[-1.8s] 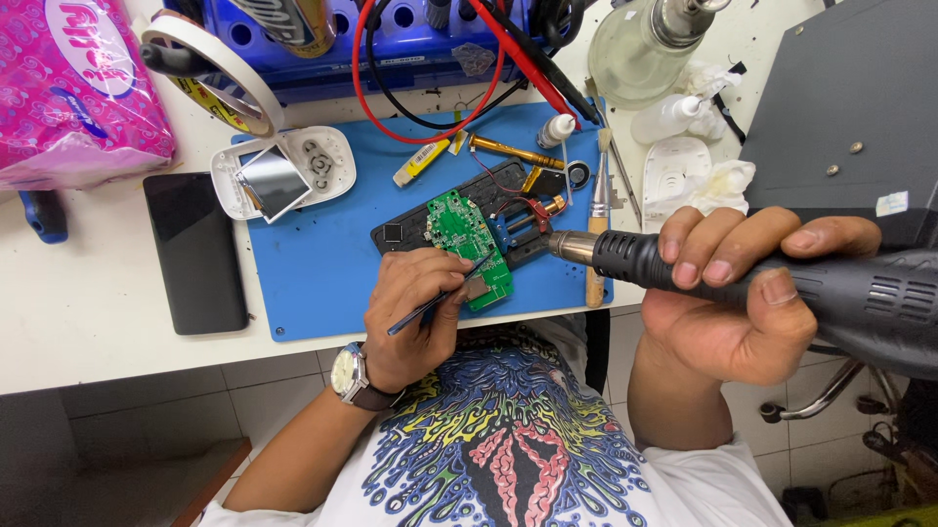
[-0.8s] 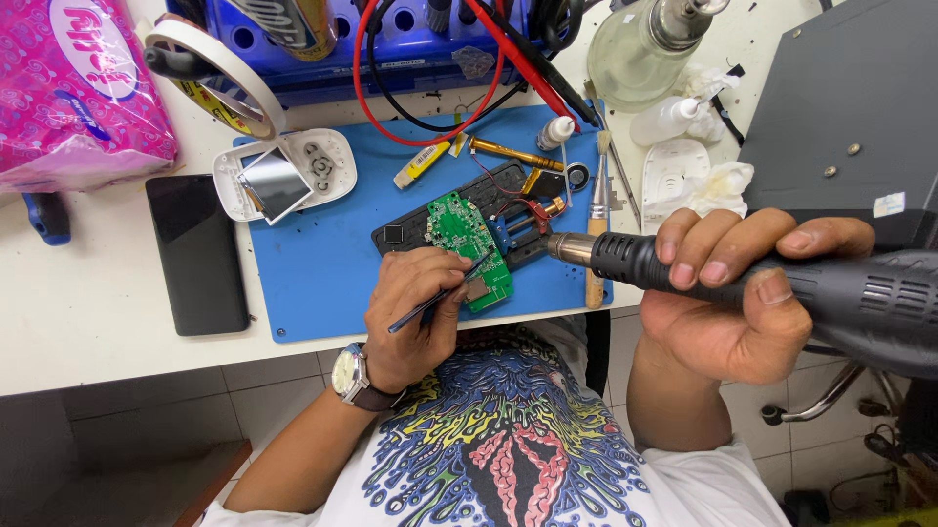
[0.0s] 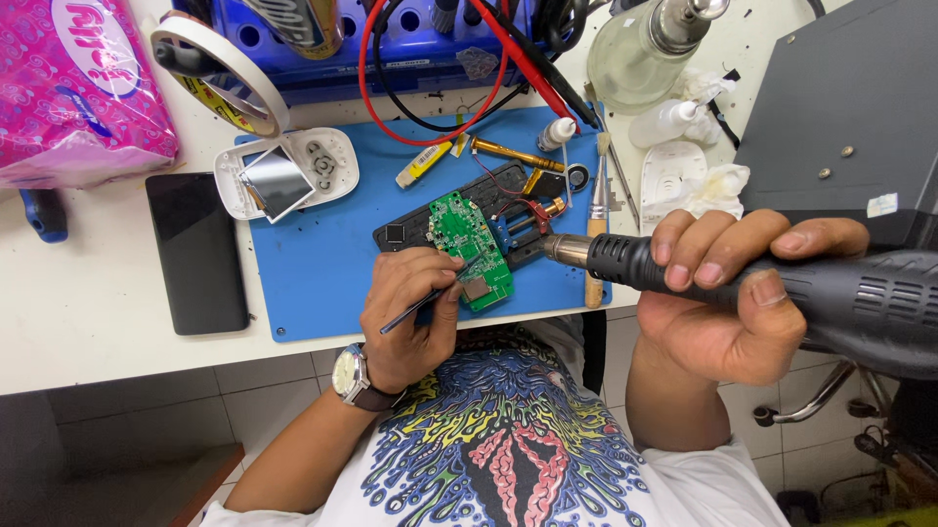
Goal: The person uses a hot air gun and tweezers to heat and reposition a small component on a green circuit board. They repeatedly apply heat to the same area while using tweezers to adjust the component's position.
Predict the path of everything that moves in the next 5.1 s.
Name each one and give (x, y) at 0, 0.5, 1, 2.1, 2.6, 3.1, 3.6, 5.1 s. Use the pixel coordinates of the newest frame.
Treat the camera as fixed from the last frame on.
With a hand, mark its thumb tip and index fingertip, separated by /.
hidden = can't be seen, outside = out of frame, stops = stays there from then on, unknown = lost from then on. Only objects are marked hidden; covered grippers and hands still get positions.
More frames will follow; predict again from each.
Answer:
black hot air gun: (806, 291) (802, 290) (805, 290) (800, 287) (802, 288) (802, 288) (802, 290) (625, 252)
right hand: (764, 279)/(788, 252) (761, 276)/(785, 250) (761, 276)/(789, 250) (755, 273)/(782, 247) (760, 275)/(783, 249) (758, 276)/(785, 249) (757, 275)/(783, 250) (561, 231)/(605, 216)

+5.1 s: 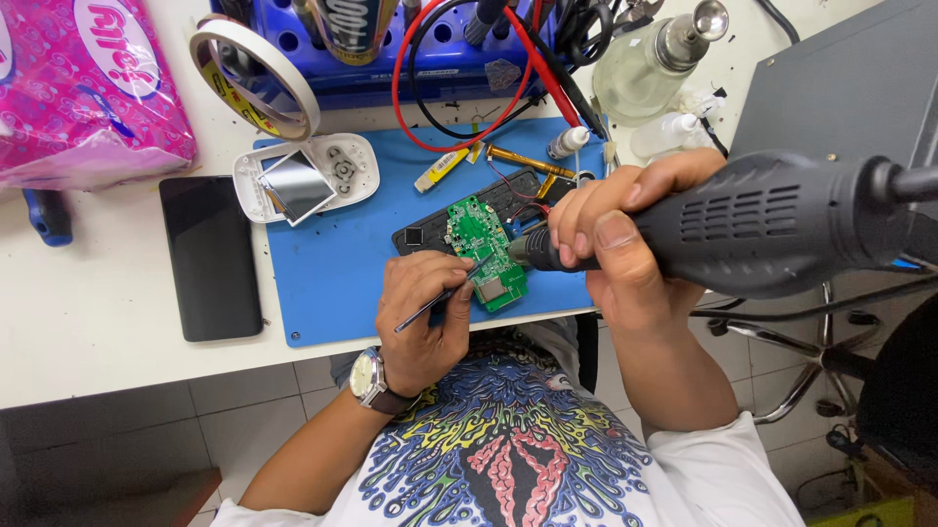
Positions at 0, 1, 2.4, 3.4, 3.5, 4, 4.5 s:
black hot air gun: (668, 233) (708, 196) (656, 196) (649, 193) (650, 192) (671, 195) (676, 195)
dark blue tweezers: (441, 297) (418, 309) (399, 290) (401, 290) (402, 289) (422, 301) (418, 301)
left hand: (467, 283)/(462, 281) (442, 296)/(439, 284) (418, 286)/(410, 276) (423, 285)/(415, 278) (423, 285)/(415, 279) (445, 297)/(437, 293) (443, 295)/(436, 291)
right hand: (608, 215)/(646, 202) (651, 181)/(672, 171) (583, 192)/(613, 178) (577, 189)/(608, 175) (579, 191)/(609, 176) (590, 197)/(622, 187) (604, 192)/(632, 180)

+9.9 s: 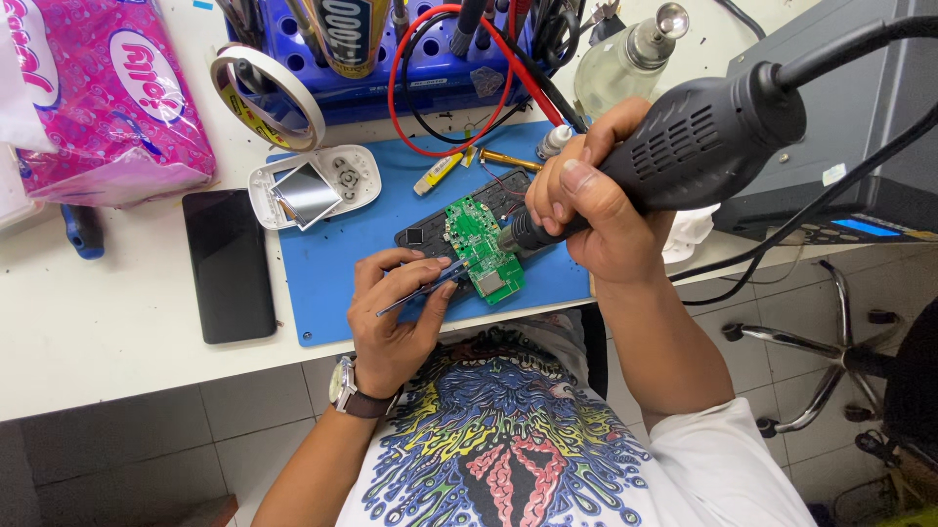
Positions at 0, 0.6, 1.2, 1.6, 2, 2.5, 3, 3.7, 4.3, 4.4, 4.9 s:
black hot air gun: (630, 164) (633, 165) (654, 161) (649, 161) (650, 160) (649, 161) (650, 160) (650, 161) (649, 160) (648, 160) (661, 155)
dark blue tweezers: (422, 290) (424, 289) (442, 287) stops
left hand: (448, 280)/(438, 272) (450, 281)/(440, 273) (468, 280)/(457, 267) stops
right hand: (567, 169)/(594, 159) (569, 168)/(596, 158) (590, 158)/(614, 152) (585, 159)/(612, 153) (587, 159)/(614, 149) (585, 159)/(612, 153) (588, 160)/(613, 154) (587, 158)/(614, 152) (587, 159)/(613, 153) (587, 157)/(613, 151) (596, 154)/(619, 148)

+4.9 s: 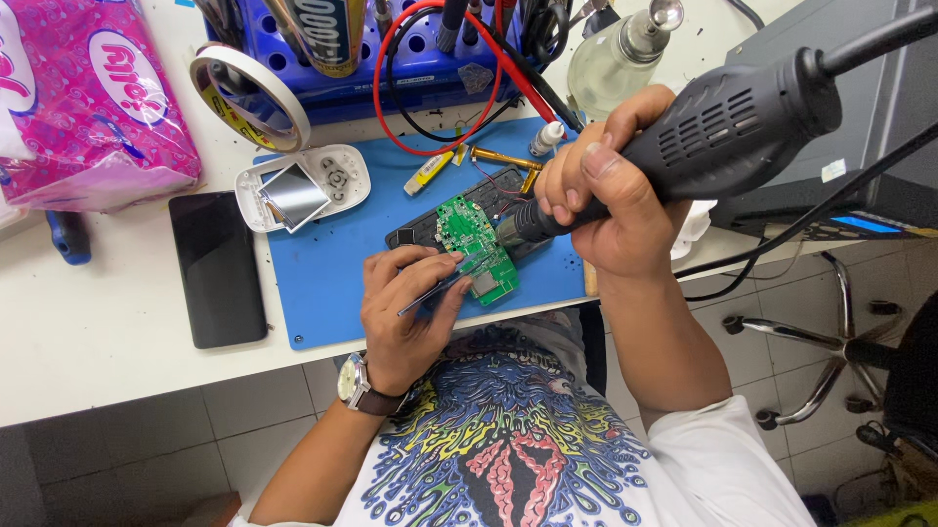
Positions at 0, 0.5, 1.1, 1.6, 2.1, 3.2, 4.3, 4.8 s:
dark blue tweezers: (437, 287) (414, 288) stops
left hand: (467, 278)/(453, 268) (440, 276)/(430, 272) stops

